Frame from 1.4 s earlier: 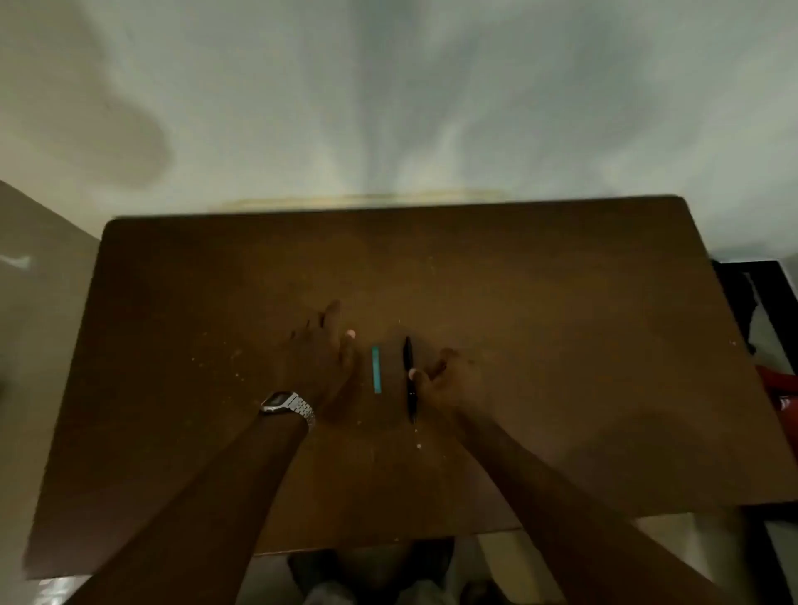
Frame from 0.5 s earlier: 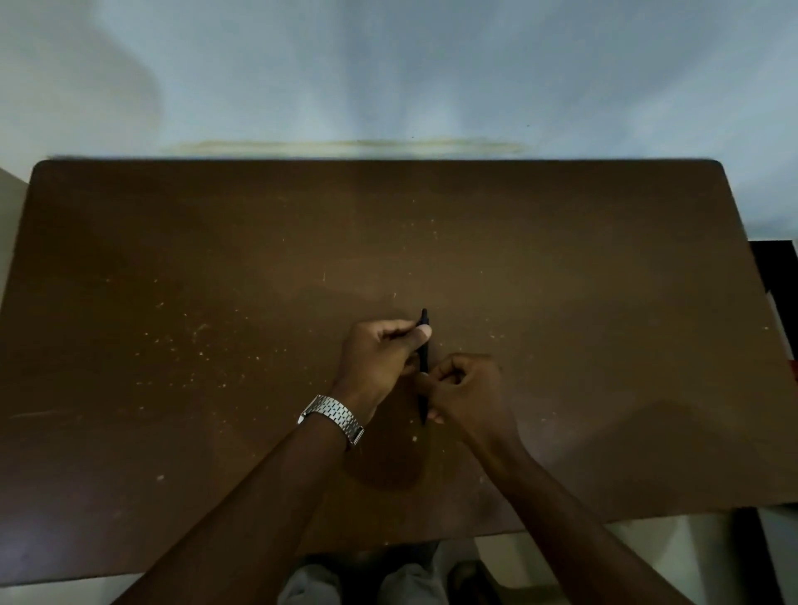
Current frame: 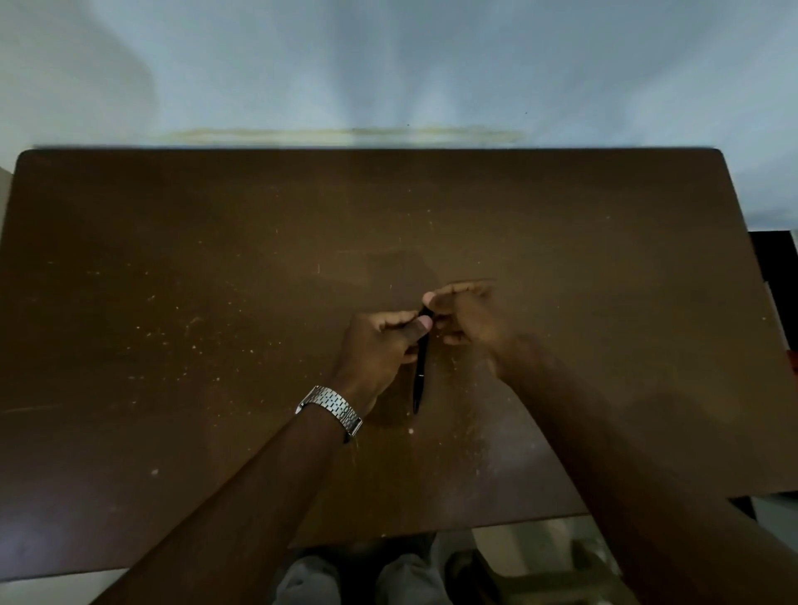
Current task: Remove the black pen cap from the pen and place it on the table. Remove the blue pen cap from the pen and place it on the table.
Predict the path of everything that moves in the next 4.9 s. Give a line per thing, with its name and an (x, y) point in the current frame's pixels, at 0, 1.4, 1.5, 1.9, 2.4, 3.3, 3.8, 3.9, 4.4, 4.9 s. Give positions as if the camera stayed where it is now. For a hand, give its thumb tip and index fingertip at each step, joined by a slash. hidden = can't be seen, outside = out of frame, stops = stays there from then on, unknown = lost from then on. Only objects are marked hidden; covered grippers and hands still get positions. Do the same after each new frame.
black pen body: (421, 362) (434, 370) (435, 372) (434, 378) (433, 387) (420, 366) (395, 358) stops
small black pen cap: (428, 308) (465, 316) (467, 316) hidden hidden (458, 320) stops
blue pen tube: (365, 336) (365, 336) (365, 336) (365, 336) (365, 336) (365, 336) (365, 336) (365, 336) (363, 342) (354, 357)
tiny metallic pen plug: hidden (433, 319) (434, 321) (437, 325) hidden hidden hidden hidden (469, 349) (469, 349)
left hand: (425, 318)/(422, 311) (429, 337)/(421, 325) (430, 337)/(422, 326) (434, 342)/(427, 331) (433, 347)/(430, 332) (425, 331)/(415, 328) (380, 309)/(372, 317) (340, 309)/(333, 315) (349, 336)/(349, 338) (363, 335)/(363, 329)
right hand: (425, 297)/(422, 303) (462, 325)/(464, 311) (463, 327)/(467, 309) (455, 323)/(446, 315) (436, 317)/(434, 335) (476, 342)/(466, 353) (464, 345)/(455, 346) (426, 360)/(420, 357) (360, 356)/(378, 366) (368, 316)/(361, 316)

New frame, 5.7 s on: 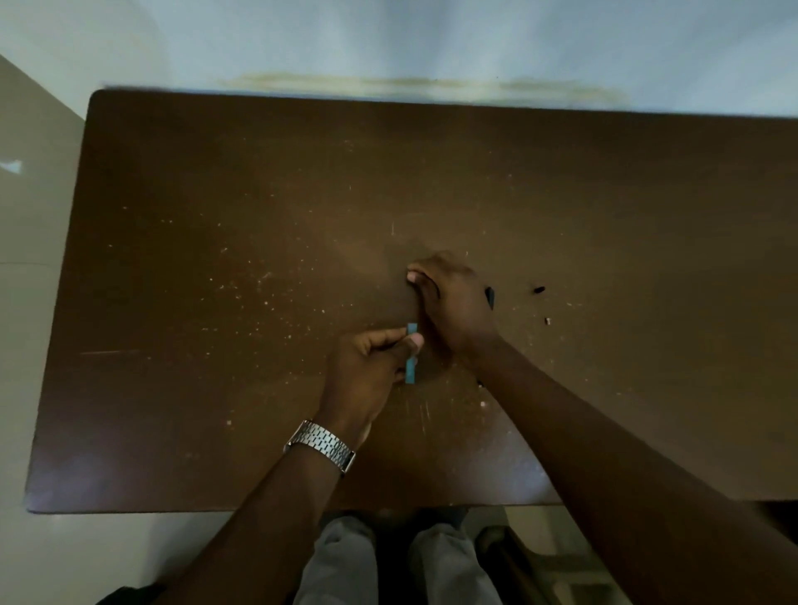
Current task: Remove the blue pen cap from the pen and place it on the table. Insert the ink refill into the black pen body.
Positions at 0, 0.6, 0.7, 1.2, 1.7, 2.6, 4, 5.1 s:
black pen body: (489, 299) (489, 299) (489, 299) (489, 299) (489, 299) (489, 299) (478, 331) (494, 314)
blue pen tube: (411, 354) (411, 352) (414, 357) (422, 366) (426, 371) (412, 353) (399, 335) (399, 335)
thin refill: hidden hidden hidden hidden hidden (465, 300) hidden (521, 278)
left hand: (417, 336)/(412, 326) (420, 332)/(413, 321) (424, 337)/(418, 325) (429, 343)/(429, 338) (431, 350)/(429, 345) (421, 336)/(409, 328) (493, 330)/(495, 329) (506, 322)/(499, 293)
right hand: (421, 275)/(412, 271) (446, 271)/(436, 263) (439, 298)/(426, 294) (439, 319)/(415, 320) (436, 323)/(414, 322) (481, 267)/(477, 254) (490, 318)/(487, 326) (543, 256)/(524, 269)

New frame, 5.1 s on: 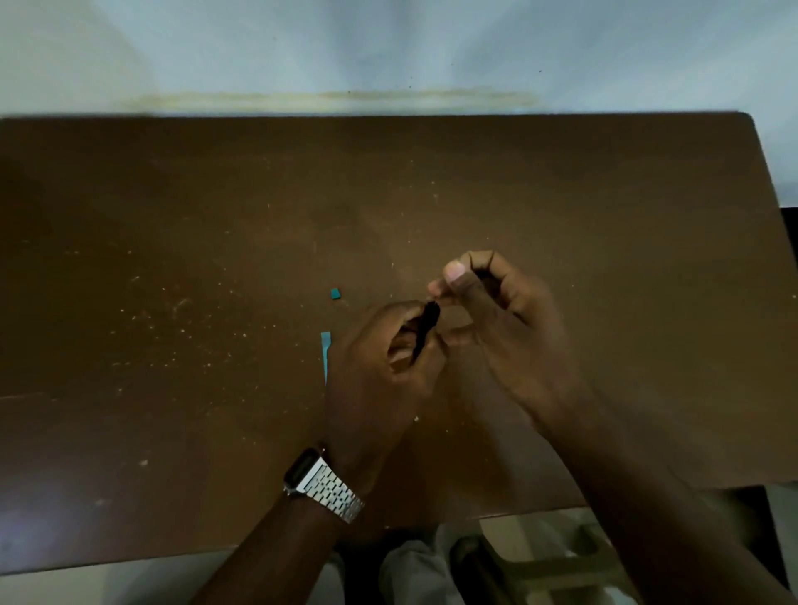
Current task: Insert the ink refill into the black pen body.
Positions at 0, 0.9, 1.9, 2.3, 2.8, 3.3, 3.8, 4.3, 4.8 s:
black pen body: (425, 328) (412, 320) (404, 312) (408, 317) (406, 324) (401, 327) (420, 316) (428, 315) (422, 312)
tiny metallic pen plug: hidden hidden (475, 329) (464, 322) (446, 311) (421, 296) (437, 308) (443, 312) hidden
thin refill: (440, 291) (433, 263) hidden hidden hidden hidden hidden hidden hidden
left hand: (436, 336)/(427, 307) (424, 316)/(412, 289) (412, 317)/(404, 294) (417, 321)/(409, 295) (417, 324)/(409, 297) (412, 320)/(406, 294) (417, 325)/(413, 299) (417, 327)/(416, 300) (418, 321)/(417, 294)
right hand: (459, 267)/(443, 282) (437, 270)/(422, 280) (479, 335)/(476, 334) (473, 323)/(480, 337) (435, 294)/(425, 276) (435, 299)/(426, 281) (448, 305)/(441, 274) (459, 313)/(443, 293) (455, 298)/(439, 300)

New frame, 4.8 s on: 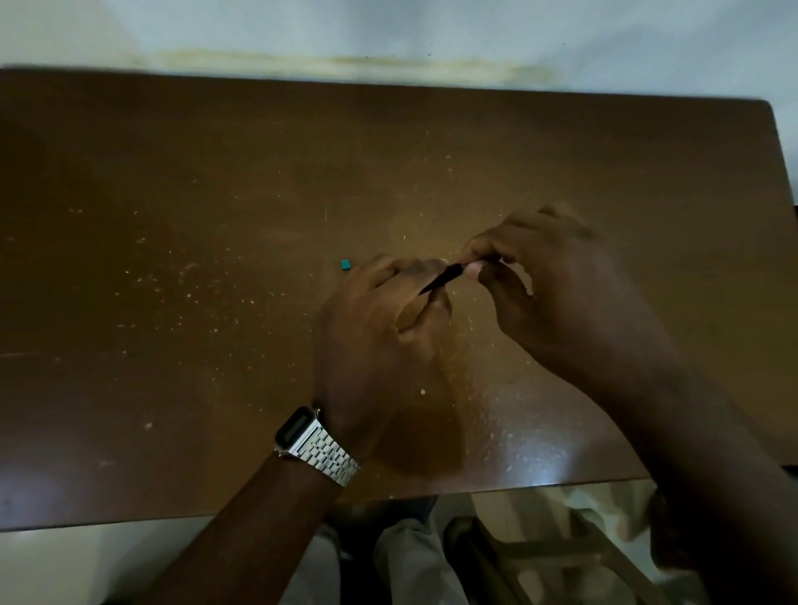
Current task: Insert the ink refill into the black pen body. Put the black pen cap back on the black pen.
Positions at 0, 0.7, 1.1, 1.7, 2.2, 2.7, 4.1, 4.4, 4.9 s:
black pen body: (438, 282) (426, 285) (430, 285) (425, 296) (419, 286) (422, 286) (430, 296) (433, 293) (441, 297)
small black pen cap: (478, 273) (478, 273) (478, 273) (478, 274) (477, 274) (447, 255) (438, 231) (435, 229) (442, 243)
left hand: (436, 289)/(435, 261) (440, 279)/(440, 249) (444, 279)/(443, 250) (440, 286)/(437, 264) (425, 288)/(414, 262) (429, 287)/(419, 262) (439, 296)/(431, 272) (432, 306)/(429, 289) (449, 303)/(443, 293)
right hand: (478, 264)/(460, 266) (483, 236)/(470, 246) (481, 247)/(474, 252) (467, 254)/(464, 263) (476, 284)/(477, 264) (464, 246)/(445, 248) (444, 243)/(432, 243) (443, 248)/(434, 226) (442, 267)/(444, 233)

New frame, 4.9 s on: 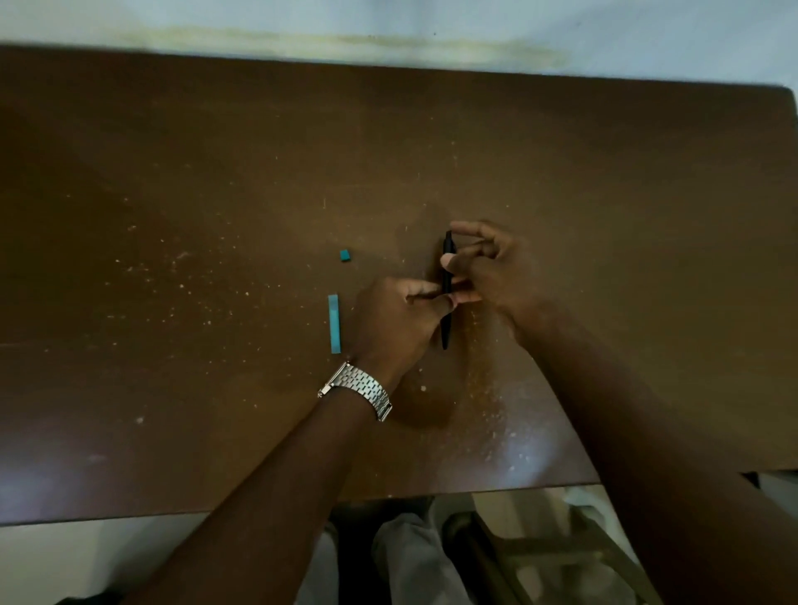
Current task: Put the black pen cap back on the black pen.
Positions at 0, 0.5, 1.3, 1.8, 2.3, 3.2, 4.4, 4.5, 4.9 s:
black pen body: (446, 291) (471, 269) (524, 229) (506, 239) (499, 236) (506, 226) (505, 226) (504, 226) (478, 240)
small black pen cap: (449, 234) (479, 196) hidden hidden hidden hidden hidden hidden (485, 155)
left hand: (455, 297)/(449, 286) (465, 297)/(476, 290) (482, 263)/(492, 256) (494, 273)/(499, 268) (486, 270)/(494, 265) (477, 270)/(493, 259) (477, 346)/(488, 275) (479, 334)/(492, 278) (464, 291)/(472, 286)
right hand: (448, 259)/(451, 224) (480, 206)/(454, 214) (530, 103)/(495, 111) (514, 118)/(479, 122) (508, 121)/(470, 120) (515, 107)/(484, 111) (516, 124)/(497, 122) (513, 125)/(495, 124) (487, 138)/(458, 156)

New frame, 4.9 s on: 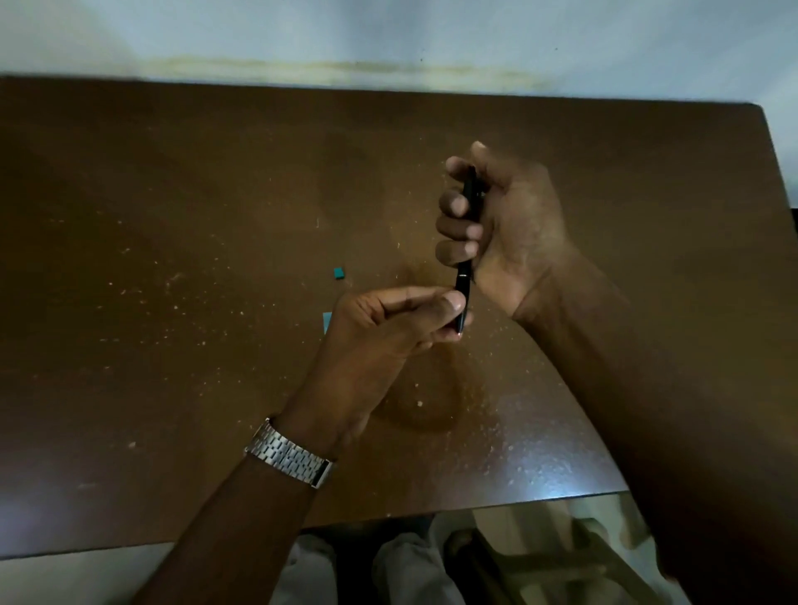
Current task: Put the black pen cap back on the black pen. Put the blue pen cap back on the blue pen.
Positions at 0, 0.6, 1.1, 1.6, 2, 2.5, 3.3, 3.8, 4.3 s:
black pen body: (466, 253) (442, 302) (435, 311) (431, 348) stops
small black pen cap: (471, 171) (439, 244) (431, 261) (431, 262) (431, 263) hidden hidden hidden hidden
blue pen tube: (327, 323) (327, 323) (327, 323) (306, 329) (293, 333) (261, 324) (285, 330) (300, 326) (333, 312)
small blue cap: (338, 272) (338, 272) (338, 272) (338, 272) hidden hidden (352, 295) (348, 296) (363, 293)
left hand: (455, 304)/(463, 298) (441, 330)/(440, 327) (444, 344)/(435, 333) (351, 310)/(333, 314) (341, 339)/(328, 341) (350, 318)/(336, 316) (350, 319)/(338, 306) (352, 320)/(349, 310) (373, 306)/(369, 297)
right hand: (472, 155)/(445, 173) (429, 278)/(446, 260) (422, 292)/(440, 284) (384, 276)/(382, 266) (339, 269)/(349, 283) (350, 284)/(336, 278) (363, 286)/(348, 283) (359, 291)/(339, 285) (362, 285)/(362, 277)

